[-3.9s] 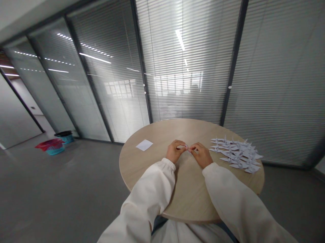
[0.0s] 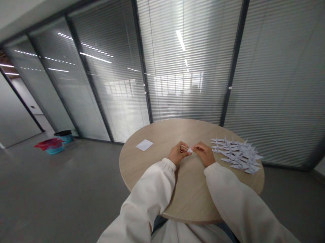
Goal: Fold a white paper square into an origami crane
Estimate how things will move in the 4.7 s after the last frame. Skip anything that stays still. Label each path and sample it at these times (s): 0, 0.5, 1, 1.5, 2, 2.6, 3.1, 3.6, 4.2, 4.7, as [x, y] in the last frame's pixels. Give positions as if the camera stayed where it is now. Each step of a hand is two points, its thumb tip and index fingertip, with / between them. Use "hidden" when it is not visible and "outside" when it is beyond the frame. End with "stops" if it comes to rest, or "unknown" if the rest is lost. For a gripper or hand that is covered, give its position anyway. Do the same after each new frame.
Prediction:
partly folded white paper crane: [190, 150] [190, 150] [191, 150] [191, 150] [189, 152] [186, 151] [185, 153] [186, 156] [189, 151] [189, 151]
left hand: [192, 154]/[188, 148] [192, 155]/[189, 149] [193, 155]/[191, 156] [193, 155]/[191, 158] [191, 150]/[192, 153] [188, 149]/[186, 151] [187, 149]/[185, 153] [187, 151]/[186, 155] [188, 151]/[188, 151] [188, 147]/[189, 152]
right hand: [193, 147]/[192, 150] [193, 147]/[192, 148] [192, 149]/[191, 150] [192, 147]/[192, 150] [192, 149]/[189, 149] [188, 154]/[186, 153] [188, 156]/[186, 155] [187, 156]/[186, 155] [190, 151]/[190, 151] [190, 151]/[191, 149]

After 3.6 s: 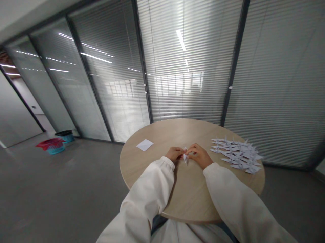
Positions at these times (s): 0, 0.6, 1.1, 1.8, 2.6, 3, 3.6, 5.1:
partly folded white paper crane: [185, 155] [188, 151] [189, 150] [188, 152] [188, 152] [187, 150] stops
left hand: [187, 151]/[186, 154] [188, 150]/[188, 150] [187, 147]/[188, 151] [187, 147]/[186, 149] stops
right hand: [187, 156]/[186, 155] [189, 151]/[190, 150] [190, 150]/[191, 149] [188, 150]/[187, 154] [188, 151]/[187, 156] [188, 151]/[186, 153] [187, 151]/[186, 153] [189, 150]/[189, 154]

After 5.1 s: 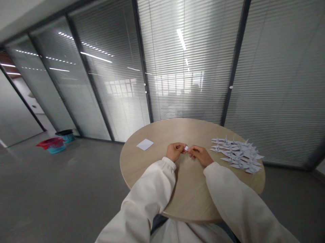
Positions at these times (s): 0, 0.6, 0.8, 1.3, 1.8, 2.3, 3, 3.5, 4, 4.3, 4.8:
left hand: [187, 145]/[188, 147] [186, 144]/[188, 141] [186, 145]/[188, 142] [187, 146]/[188, 144] [188, 147]/[188, 145] [187, 146]/[188, 145] [188, 145]/[188, 146] [190, 149]/[188, 147] [192, 154]/[188, 146] [193, 154]/[188, 148] [193, 153]/[192, 157]
right hand: [189, 150]/[189, 154] [193, 146]/[193, 151] [193, 147]/[193, 152] [191, 147]/[190, 148] [190, 149]/[190, 150] [191, 148]/[190, 149] stops

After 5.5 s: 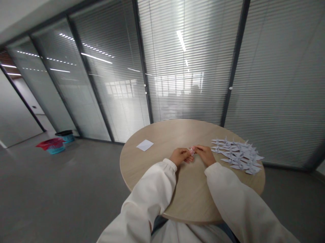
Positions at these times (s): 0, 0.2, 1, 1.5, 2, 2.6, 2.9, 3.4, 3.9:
left hand: [192, 151]/[193, 156] [191, 149]/[191, 153] [188, 147]/[188, 150] [189, 149]/[189, 151] [190, 151]/[188, 150] [191, 152]/[189, 152] stops

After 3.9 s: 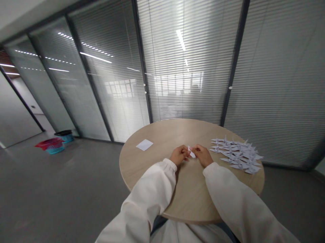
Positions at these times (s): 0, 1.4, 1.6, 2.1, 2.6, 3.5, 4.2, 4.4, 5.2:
partly folded white paper crane: [191, 153] [189, 148] [189, 147] [186, 146] [186, 148] [188, 148] [186, 147] [186, 146] [188, 150]
left hand: [192, 152]/[190, 152] [187, 146]/[190, 148] [189, 147]/[192, 147] [185, 144]/[188, 146] [189, 147]/[189, 148] [190, 150]/[189, 145] [189, 150]/[188, 145] [189, 150]/[188, 145] [187, 149]/[188, 145]
right hand: [191, 148]/[193, 152] [191, 150]/[190, 148] [191, 149]/[190, 147] [190, 150]/[190, 150] [190, 150]/[190, 150] [193, 148]/[191, 148] [192, 146]/[191, 145] stops

